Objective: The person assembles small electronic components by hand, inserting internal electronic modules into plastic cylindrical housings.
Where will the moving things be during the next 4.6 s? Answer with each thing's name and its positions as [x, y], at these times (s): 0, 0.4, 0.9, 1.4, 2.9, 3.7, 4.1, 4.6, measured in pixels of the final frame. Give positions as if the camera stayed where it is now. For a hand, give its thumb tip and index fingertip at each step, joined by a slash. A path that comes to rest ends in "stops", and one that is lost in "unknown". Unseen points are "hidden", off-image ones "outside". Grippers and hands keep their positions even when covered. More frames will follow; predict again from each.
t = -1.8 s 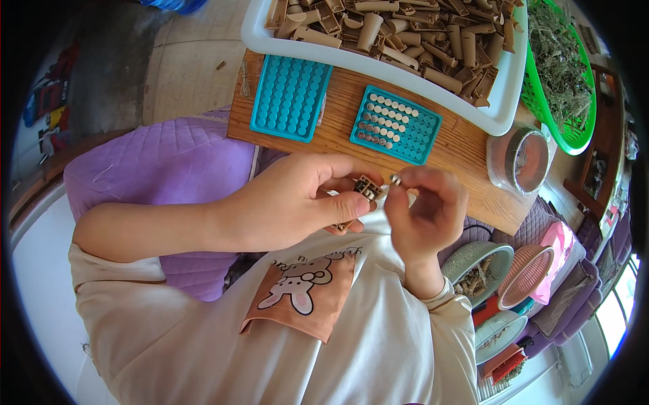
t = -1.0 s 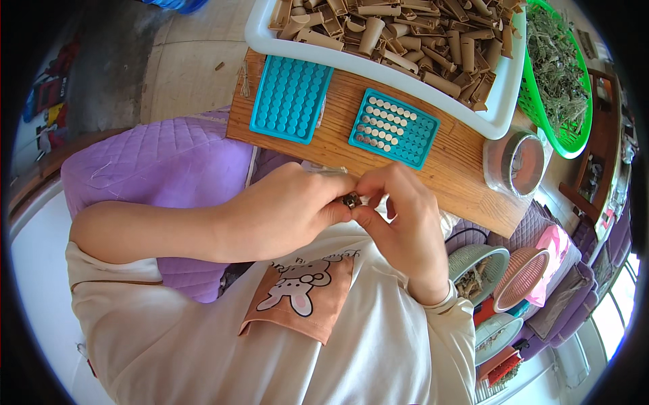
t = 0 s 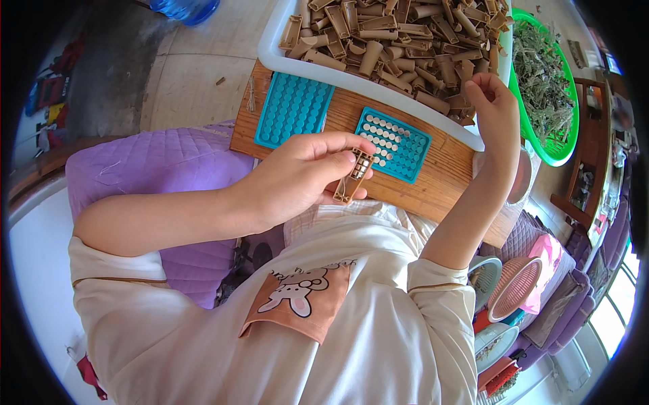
brown housing half with electronic module and wire: [353, 176] [353, 177] [352, 180] [353, 167] [377, 86] [360, 115] [362, 119] [362, 130]
brown plastic housing cover half: hidden [481, 86] [487, 85] [483, 111] [405, 98] [369, 103] [368, 111] [369, 131]
left hand: [354, 160]/[374, 156] [352, 158]/[373, 155] [352, 160]/[371, 160] [349, 147]/[370, 146] [372, 117]/[384, 55] [379, 157]/[374, 88] [386, 161]/[386, 107] [367, 124]/[380, 108]
right hand: [470, 85]/[470, 84] [484, 93]/[482, 89] [498, 86]/[488, 72] [496, 113]/[488, 88] [369, 129]/[393, 90] [316, 129]/[335, 106] [308, 143]/[319, 120] [443, 190]/[425, 165]

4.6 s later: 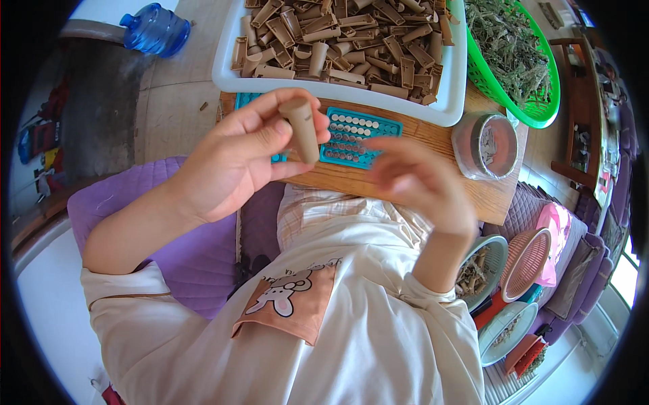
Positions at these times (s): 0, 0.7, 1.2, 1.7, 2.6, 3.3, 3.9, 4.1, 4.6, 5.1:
brown housing half with electronic module and wire: [298, 131] [305, 154] [305, 151] [306, 150] [307, 155] [326, 166] [351, 182] [326, 209] [318, 203] hidden
brown plastic housing cover half: [305, 130] [312, 154] [312, 151] [312, 149] [312, 154] [332, 164] [359, 178] [328, 204] [319, 199] hidden
small clear plastic pull tab: hidden hidden [510, 133] [325, 124] [321, 136] hidden hidden hidden hidden hidden
left hand: [294, 124]/[317, 106] [300, 137]/[322, 130] [297, 129]/[322, 132] [295, 123]/[324, 134] [299, 132]/[319, 146] [308, 206]/[313, 207] [323, 232]/[301, 209] [324, 282]/[327, 143] [330, 252]/[336, 170] [279, 230]/[289, 192]
right hand: [404, 173]/[385, 152] [490, 138]/[492, 137] [512, 135]/[511, 130] [338, 120]/[337, 116] [322, 134]/[321, 132] [384, 149]/[305, 141] [384, 210]/[324, 154] [323, 244]/[299, 188] [306, 207]/[307, 196] [491, 276]/[490, 279]

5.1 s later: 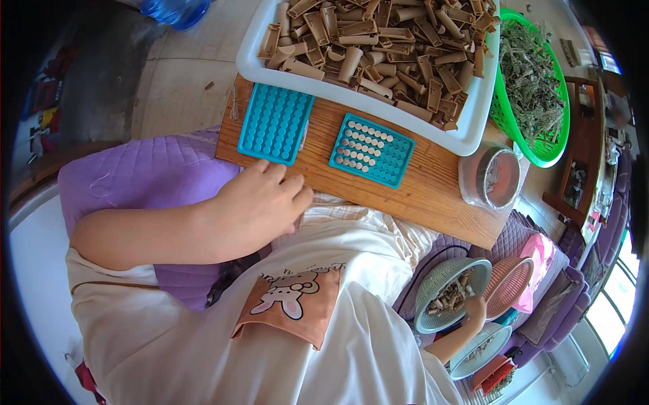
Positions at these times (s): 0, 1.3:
left hand: [283, 230]/[298, 193] [301, 214]/[325, 173]
right hand: [472, 293]/[471, 296] [464, 72]/[460, 66]

